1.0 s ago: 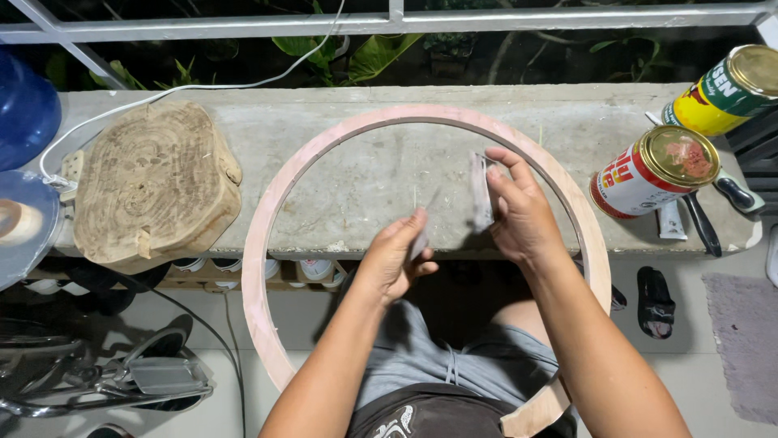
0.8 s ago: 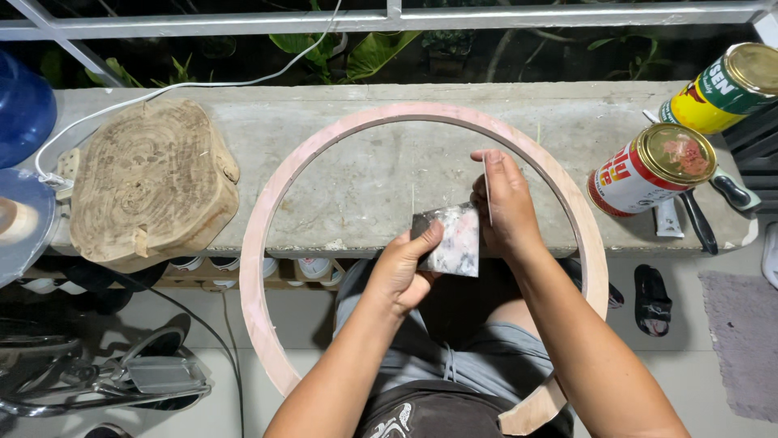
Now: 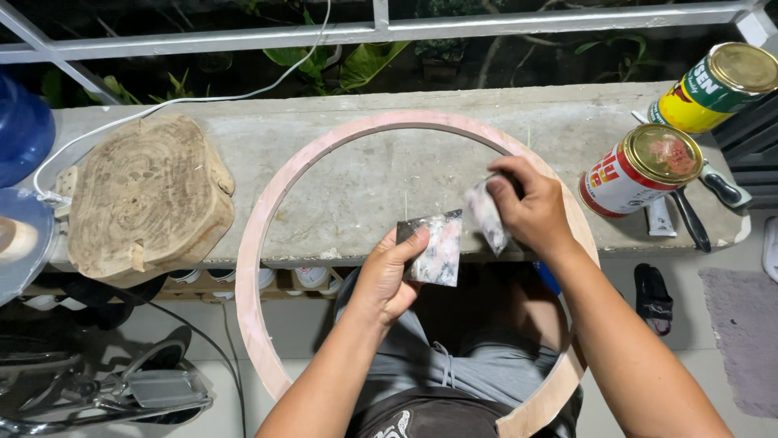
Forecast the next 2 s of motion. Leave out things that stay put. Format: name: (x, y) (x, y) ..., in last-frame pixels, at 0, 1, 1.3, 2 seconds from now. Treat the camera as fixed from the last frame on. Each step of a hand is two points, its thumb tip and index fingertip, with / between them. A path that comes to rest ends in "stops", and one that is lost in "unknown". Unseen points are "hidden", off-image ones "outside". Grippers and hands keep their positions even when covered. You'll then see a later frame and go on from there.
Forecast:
putty-smeared metal scraper blade: (432, 248) (397, 203) (401, 196) (411, 219)
putty-smeared metal scraper blade: (486, 215) (484, 201) (444, 236) (448, 211)
left hand: (431, 225)/(427, 224) (375, 187)/(380, 180) (374, 192)/(381, 176) (398, 202)/(404, 190)
right hand: (490, 178)/(489, 167) (493, 196)/(501, 166) (453, 253)/(426, 243) (460, 219)/(432, 209)

